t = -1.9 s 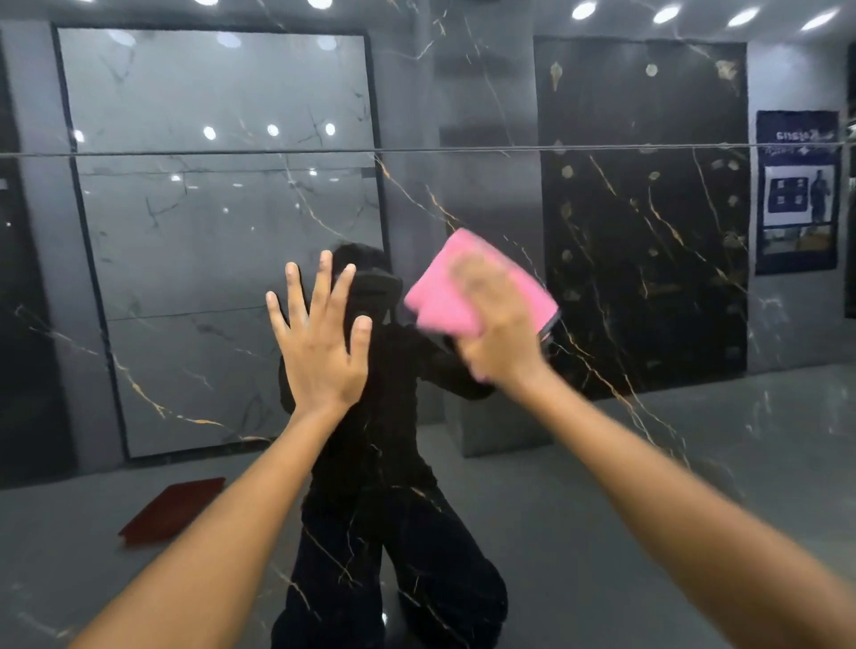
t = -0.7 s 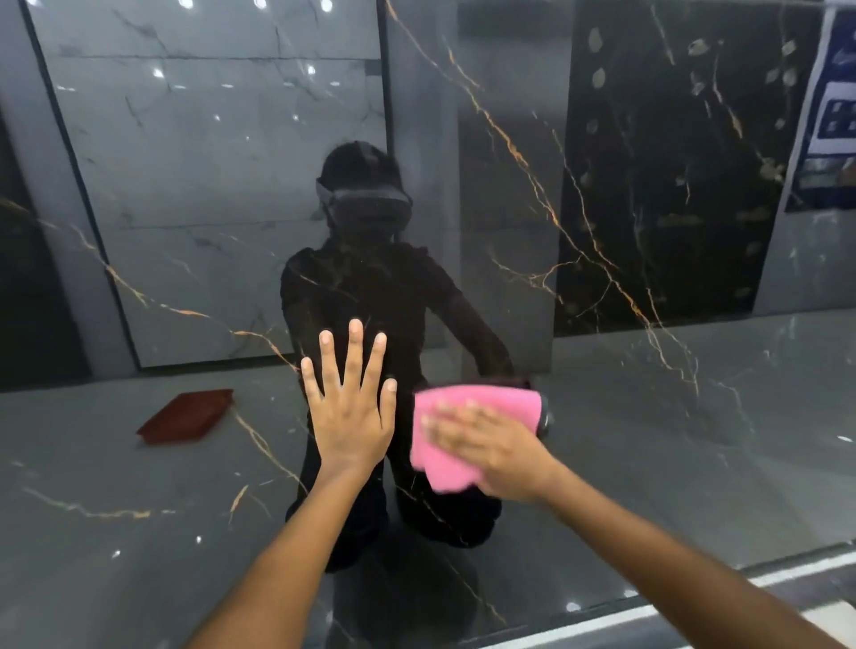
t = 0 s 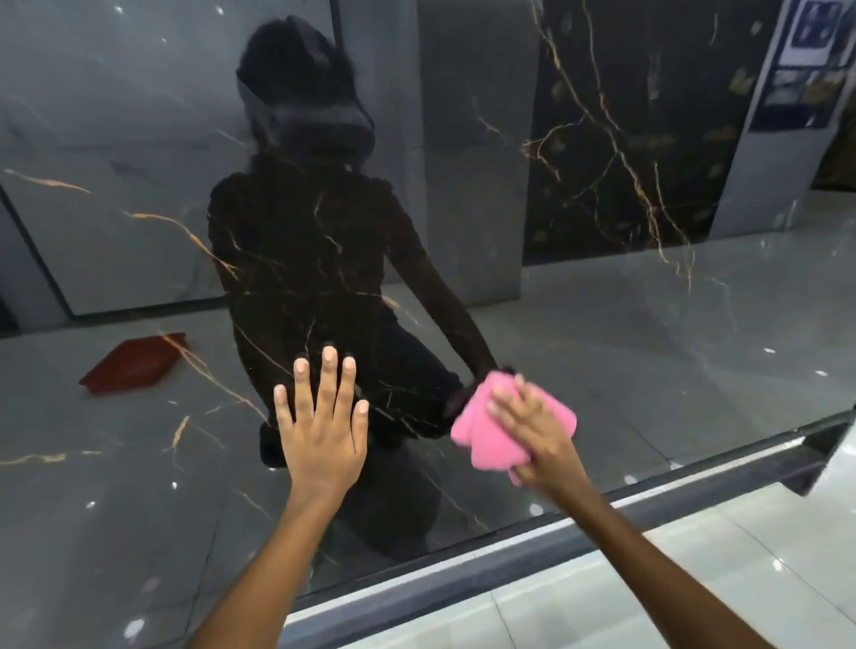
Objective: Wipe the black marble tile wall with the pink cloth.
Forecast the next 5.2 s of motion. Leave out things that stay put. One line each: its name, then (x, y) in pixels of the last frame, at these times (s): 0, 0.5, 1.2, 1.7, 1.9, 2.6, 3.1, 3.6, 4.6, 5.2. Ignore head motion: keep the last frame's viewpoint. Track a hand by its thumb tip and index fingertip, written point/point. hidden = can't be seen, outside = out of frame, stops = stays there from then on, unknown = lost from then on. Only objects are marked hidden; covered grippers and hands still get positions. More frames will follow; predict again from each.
pink cloth: (512, 426) (469, 523) (537, 458) (607, 486) (504, 442) (535, 261) (545, 187) (617, 39) outside outside
left hand: (355, 398)/(336, 353) (352, 399)/(336, 358) (404, 445)/(402, 405) (405, 445)/(400, 411) (407, 443)/(404, 406) (397, 174)/(372, 93) (396, 180)/(370, 100) outside outside outside
right hand: (507, 425)/(485, 377) (485, 535)/(428, 512) (536, 467)/(550, 425) (604, 481)/(621, 462) (487, 453)/(531, 409) (535, 269)/(569, 186) (541, 209)/(526, 132) (616, 81)/outside outside outside

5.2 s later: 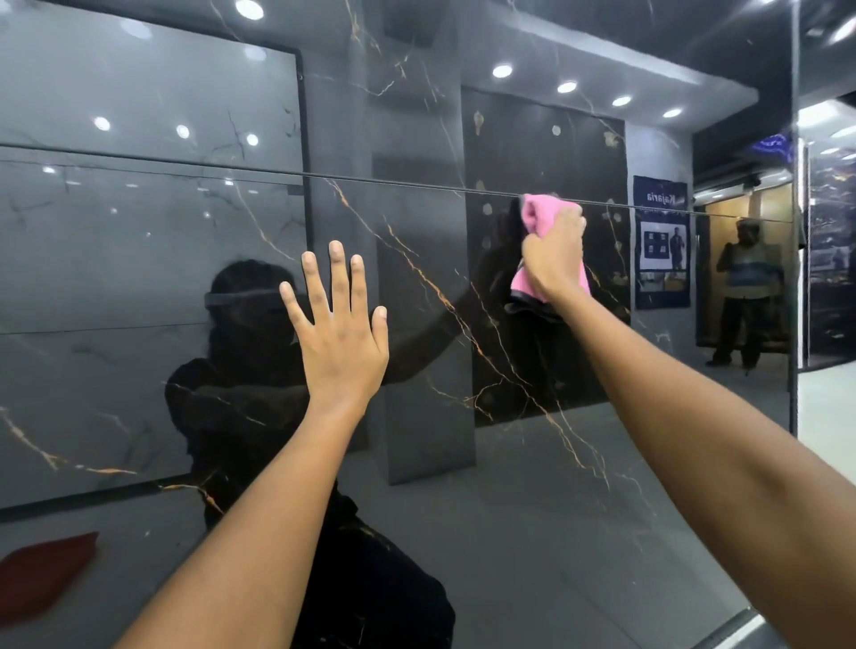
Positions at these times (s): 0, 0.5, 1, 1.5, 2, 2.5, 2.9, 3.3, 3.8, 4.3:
pink cloth: (548, 252) (507, 234) (519, 273) (621, 300) (639, 239) (615, 258) (578, 312) (541, 446) (532, 427) (558, 426)
left hand: (375, 303)/(345, 252) (376, 305)/(344, 253) (374, 304)/(342, 256) (460, 291)/(426, 250) (458, 293)/(424, 251) (456, 292)/(426, 251) (456, 294)/(425, 254) (477, 413)/(446, 372) (470, 421)/(446, 381) (475, 421)/(448, 382)
right hand: (522, 254)/(535, 223) (489, 246)/(502, 208) (495, 284)/(507, 254) (611, 294)/(621, 285) (613, 229)/(634, 211) (602, 258)/(616, 213) (569, 334)/(563, 281) (539, 470)/(510, 431) (532, 458)/(509, 419) (548, 449)/(535, 402)

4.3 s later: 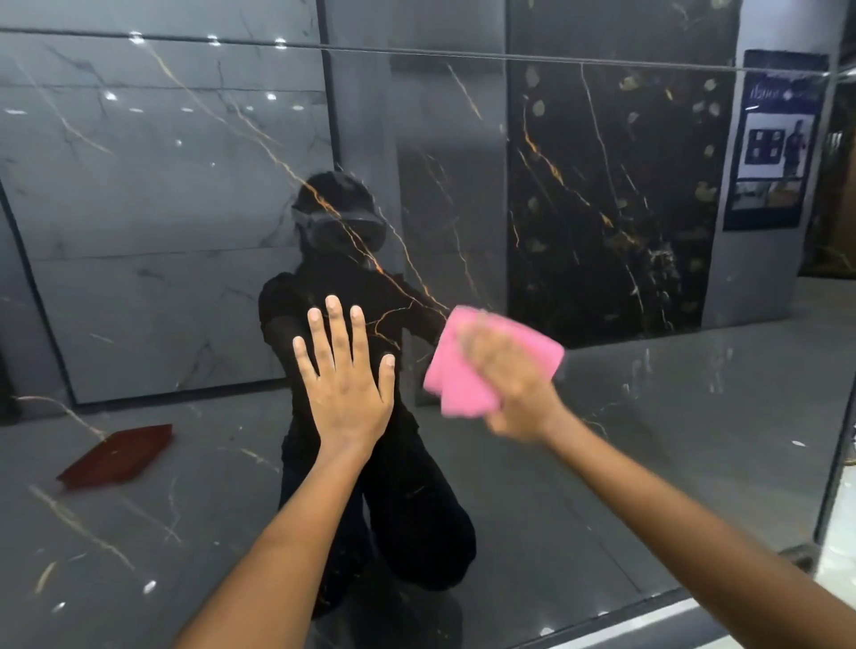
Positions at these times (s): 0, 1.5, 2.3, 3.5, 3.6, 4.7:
pink cloth: (490, 360) (504, 376) outside (653, 549) (625, 564) (625, 429)
left hand: (383, 349)/(344, 303) (376, 469)/(357, 426) (411, 553)/(392, 511) (493, 529)/(512, 494) (492, 528)/(511, 492) (494, 385)/(481, 341)
right hand: (478, 384)/(460, 331) (481, 392)/(488, 356) (485, 639)/(444, 627) (640, 546)/(664, 532) (619, 559)/(642, 551) (599, 442)/(623, 399)

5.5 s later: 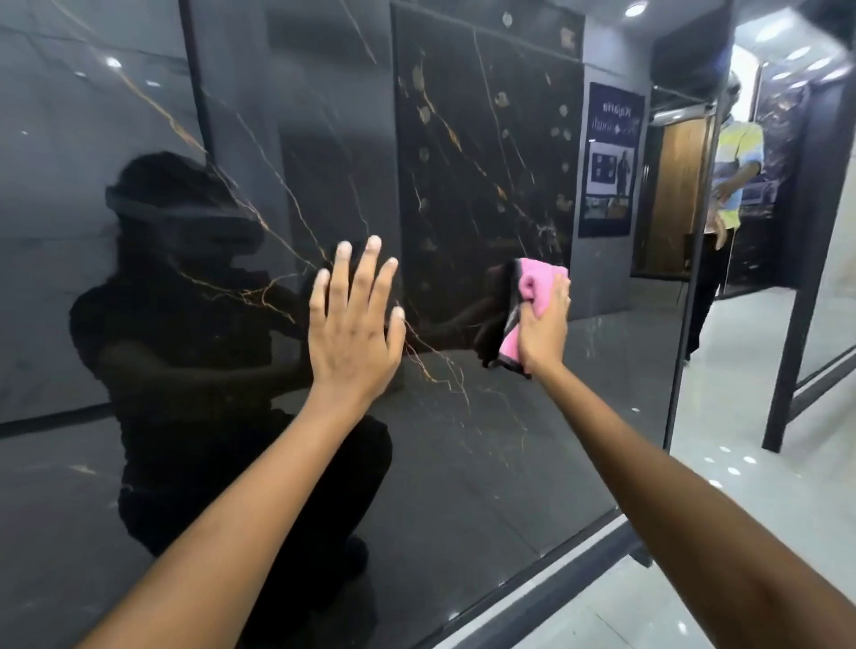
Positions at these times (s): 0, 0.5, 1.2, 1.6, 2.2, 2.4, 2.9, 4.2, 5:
pink cloth: (532, 312) (535, 294) (411, 251) (484, 180) (421, 167) (543, 140) (545, 81) (509, 152) (623, 145)
left hand: (388, 301)/(377, 248) (375, 288)/(360, 228) (325, 171)/(298, 100) (326, 173)/(298, 105) (337, 136)/(303, 73) (348, 135)/(309, 65) (346, 137)/(310, 67) (440, 143)/(412, 85) (437, 160)/(418, 102)
right hand: (529, 314)/(550, 284) (539, 288)/(554, 264) (408, 262)/(399, 220) (434, 203)/(466, 155) (429, 186)/(428, 108) (543, 139)/(568, 117) (534, 77)/(555, 43) (509, 169)/(501, 109) (599, 153)/(618, 113)

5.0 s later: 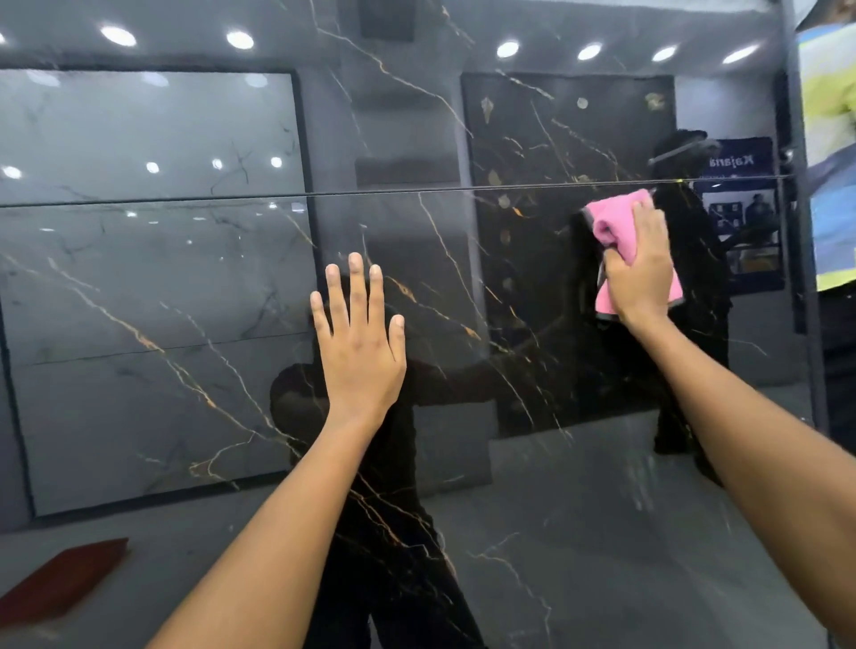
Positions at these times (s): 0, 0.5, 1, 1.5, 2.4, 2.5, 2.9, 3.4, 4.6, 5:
pink cloth: (633, 254) (579, 275) (546, 426) (586, 503) (649, 532) (624, 614) (527, 552) (515, 574) outside outside
left hand: (389, 313)/(364, 265) (391, 340)/(366, 294) (460, 476)/(444, 426) (459, 486)/(445, 440) (459, 491)/(445, 445) (452, 513)/(435, 465) (441, 595)/(431, 551) (441, 601)/(432, 548) (494, 641)/(492, 595) (497, 643)/(494, 598)
right hand: (603, 268)/(623, 220) (567, 293)/(563, 239) (563, 430)/(524, 391) (582, 531)/(557, 473) (622, 533)/(664, 502) (603, 608)/(642, 564) (501, 577)/(498, 526) (487, 627)/(487, 574) outside (617, 630)/(672, 620)

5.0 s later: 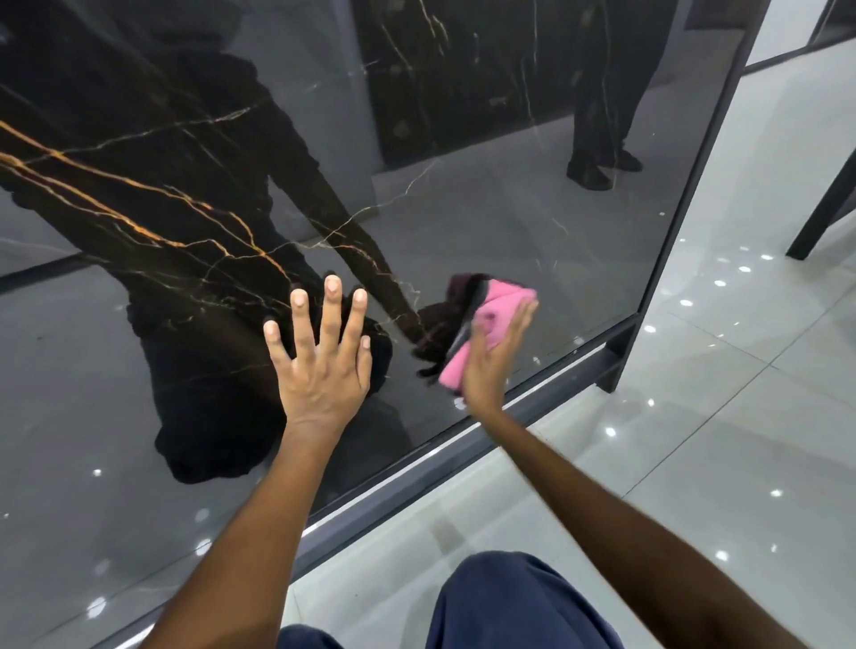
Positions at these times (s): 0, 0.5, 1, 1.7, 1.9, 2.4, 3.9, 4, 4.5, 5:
pink cloth: (486, 332) (513, 203) outside outside outside outside outside outside outside outside
left hand: (363, 335)/(349, 292) (387, 253)/(393, 197) outside outside outside unknown
right hand: (489, 300)/(542, 281) (491, 198)/(558, 137) outside outside outside outside outside outside outside outside

